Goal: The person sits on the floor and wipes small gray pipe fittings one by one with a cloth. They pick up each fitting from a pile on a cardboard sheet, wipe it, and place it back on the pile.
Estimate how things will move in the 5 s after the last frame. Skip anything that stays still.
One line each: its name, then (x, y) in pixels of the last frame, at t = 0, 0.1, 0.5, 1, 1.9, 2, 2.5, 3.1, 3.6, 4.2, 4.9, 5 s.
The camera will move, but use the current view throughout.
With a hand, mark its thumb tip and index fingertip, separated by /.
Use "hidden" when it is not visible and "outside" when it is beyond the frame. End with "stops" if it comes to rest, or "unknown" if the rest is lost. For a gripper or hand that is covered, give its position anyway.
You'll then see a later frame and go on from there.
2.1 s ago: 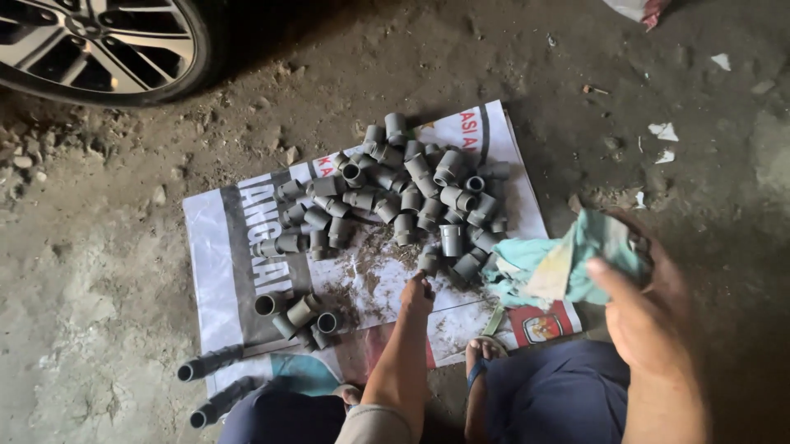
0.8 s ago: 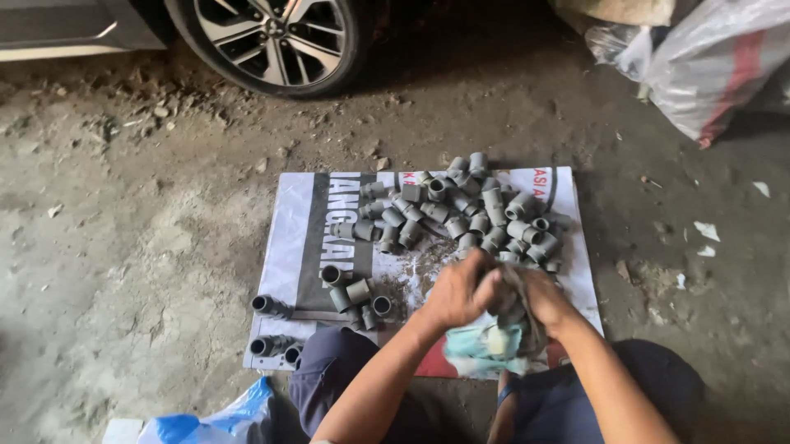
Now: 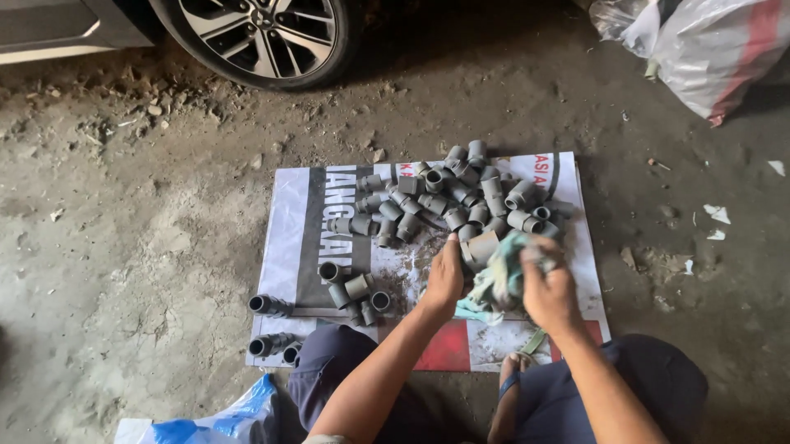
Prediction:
teal and white cloth: (506, 274) (521, 271) (498, 295) (502, 292) (498, 293) (498, 292) (502, 290) (494, 296) (490, 301) (498, 317) stops
left hand: (454, 241)/(473, 263) (454, 237)/(472, 256) (462, 250)/(467, 260) (475, 254)/(472, 261) (456, 244)/(464, 260) (458, 247)/(464, 261) (477, 255)/(475, 253) (447, 236)/(461, 257) (482, 266)/(477, 272) (488, 277)/(484, 278) (481, 278)/(479, 281) (477, 275)/(480, 276)
right hand: (524, 253)/(520, 256) (540, 242)/(528, 272) (488, 277)/(509, 249) (491, 266)/(508, 251) (480, 278)/(494, 245) (483, 276)/(499, 245) (491, 264)/(502, 251) (486, 287)/(493, 233) (494, 266)/(491, 268) (491, 272)/(490, 285) (492, 262)/(495, 281) (502, 254)/(496, 273)

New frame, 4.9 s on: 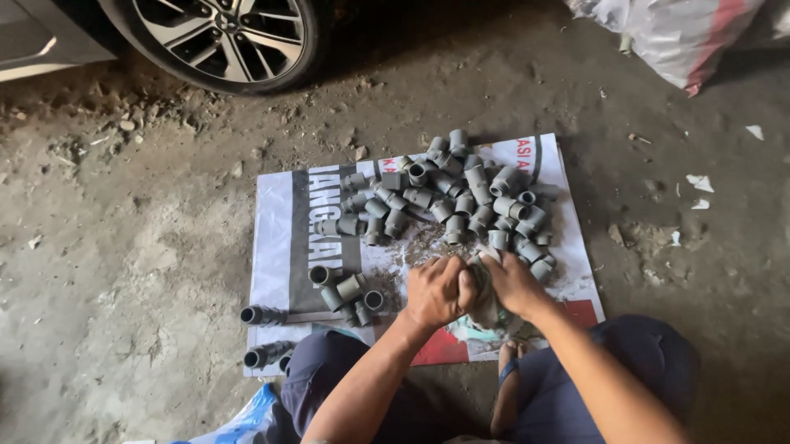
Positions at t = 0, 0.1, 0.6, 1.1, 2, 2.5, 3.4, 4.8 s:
teal and white cloth: (484, 308) (484, 310) (494, 264) (493, 261) (475, 249) (478, 250) (492, 252) (492, 242)
gray threaded pipe fitting: hidden hidden (447, 216) (451, 232) (454, 249) hidden hidden (468, 255)
left hand: (464, 275)/(463, 277) (460, 272)/(464, 272) (411, 214)/(428, 206) (419, 225)/(440, 234) (442, 240)/(457, 241) (452, 242)/(464, 241) (451, 233)/(467, 232) (460, 240)/(474, 230)
right hand: (477, 256)/(482, 274) (485, 247)/(482, 266) (515, 216)/(530, 221) (516, 225)/(532, 219) (483, 238)/(492, 215) (487, 229)/(485, 243) (499, 225)/(496, 215) (507, 222)/(496, 237)

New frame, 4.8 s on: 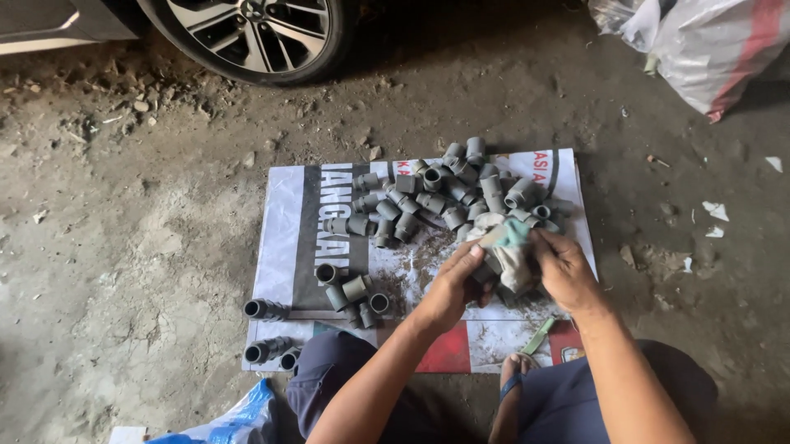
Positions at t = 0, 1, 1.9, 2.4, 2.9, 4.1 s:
gray threaded pipe fitting: (486, 264) (498, 243) (491, 253) stops
left hand: (480, 249)/(493, 239) (499, 260)/(490, 230) (502, 277)/(488, 234) (497, 276)/(485, 235) (492, 274)/(491, 235) (473, 246)/(481, 244)
right hand: (528, 234)/(516, 248) (530, 231)/(513, 235) (491, 256)/(497, 250) (492, 257)/(496, 254) (483, 259)/(496, 252) (486, 264)/(492, 263)

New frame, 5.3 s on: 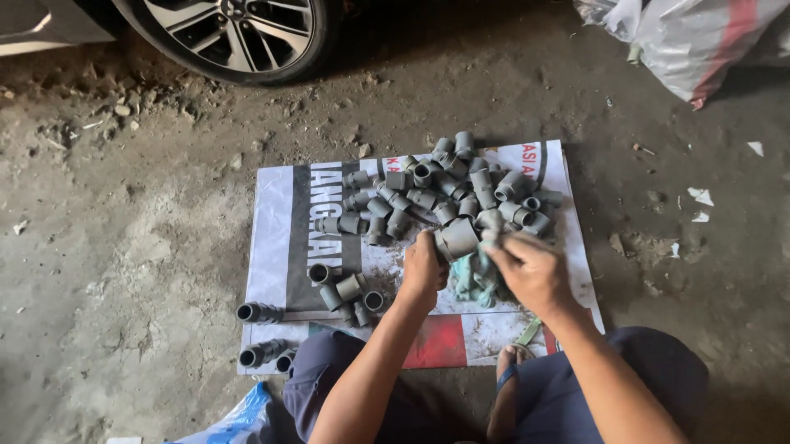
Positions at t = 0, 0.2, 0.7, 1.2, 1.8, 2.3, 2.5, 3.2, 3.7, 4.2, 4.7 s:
teal and white cloth: (481, 265) (476, 246) (478, 256) (488, 254) (468, 269) (468, 271) (469, 269) (475, 285) (486, 267) stops
left hand: (432, 234)/(445, 251) (440, 238)/(453, 254) (443, 252)/(455, 269) (441, 239)/(459, 258) (446, 250)/(459, 266) (443, 248)/(456, 266) (443, 244)/(456, 265) (424, 230)/(442, 250) (465, 247)/(467, 259) (467, 249)/(466, 264) (472, 253)/(473, 269)
right hand: (481, 248)/(490, 252) (476, 249)/(481, 244) (468, 251)/(485, 249) (482, 252)/(484, 243) (466, 273)/(461, 259) (462, 272)/(457, 259) (463, 271)/(459, 259) (484, 279)/(481, 268) (488, 255)/(483, 248) (489, 256)/(486, 250) (487, 251)/(490, 249)

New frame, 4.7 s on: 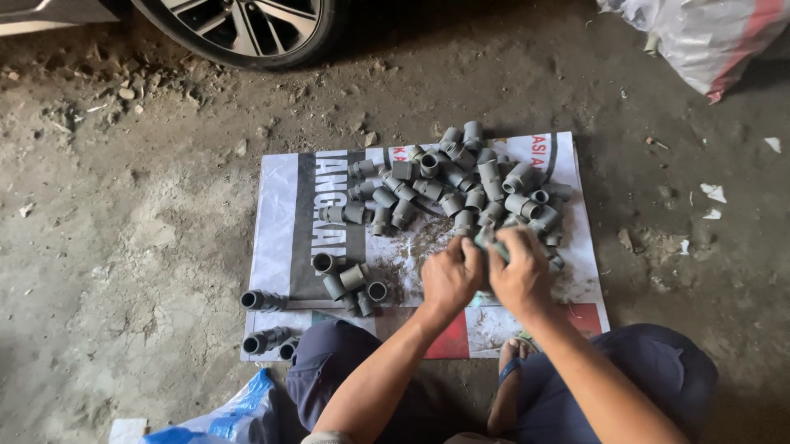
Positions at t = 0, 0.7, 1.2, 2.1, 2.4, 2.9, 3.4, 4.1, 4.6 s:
teal and white cloth: (491, 257) (511, 259) (474, 273) (475, 278) (479, 271) (471, 280) (481, 288) (473, 283) (465, 304)
gray threaded pipe fitting: hidden (478, 238) (464, 240) (463, 243) (465, 244) (457, 248) (466, 238) (461, 236) (461, 255)
left hand: (476, 243)/(477, 259) (441, 223)/(454, 239) (441, 228)/(460, 252) (435, 230)/(454, 250) (446, 236)/(463, 256) (443, 236)/(452, 255) (440, 220)/(449, 243) (436, 221)/(446, 241) (443, 234)/(449, 254)
right hand: (491, 242)/(494, 239) (540, 249)/(522, 227) (482, 254)/(480, 242) (468, 256)/(479, 236) (471, 244)/(491, 228) (465, 263)/(476, 240) (496, 239)/(502, 257) (487, 248)/(484, 249) (469, 285)/(478, 281)

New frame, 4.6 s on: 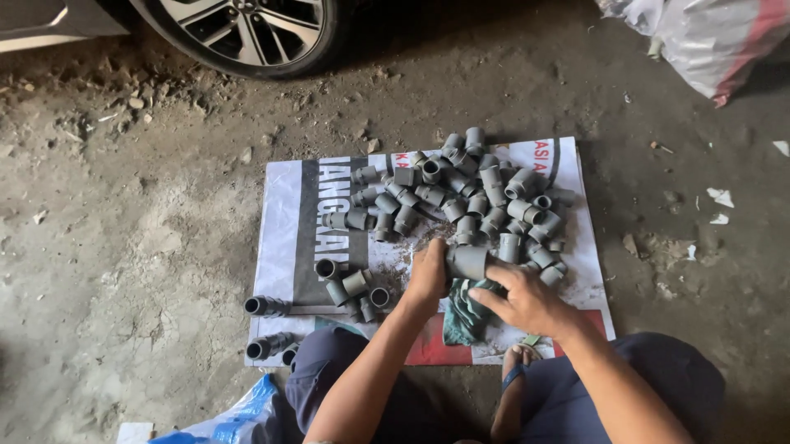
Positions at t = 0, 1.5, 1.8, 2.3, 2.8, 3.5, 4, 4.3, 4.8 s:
teal and white cloth: (469, 311) (529, 266) (509, 265) (522, 261) (479, 276) (488, 282) (473, 294) (473, 295) (502, 304)
gray threaded pipe fitting: (467, 261) (485, 232) (479, 248) (487, 256) (465, 276) (456, 265) (457, 263) (455, 260) (460, 257)
left hand: (448, 241)/(454, 260) (480, 254)/(468, 215) (490, 262)/(479, 228) (481, 252)/(469, 212) (452, 231)/(470, 234) (444, 231)/(467, 238) (453, 227)/(458, 242) (452, 229)/(457, 243) (445, 224)/(474, 230)
right hand: (473, 292)/(483, 288) (574, 223)/(538, 207) (495, 252)/(501, 221) (531, 211)/(525, 230) (478, 259)/(468, 254) (497, 247)/(492, 248) (468, 264)/(462, 258) (463, 272)/(453, 266) (490, 283)/(478, 281)

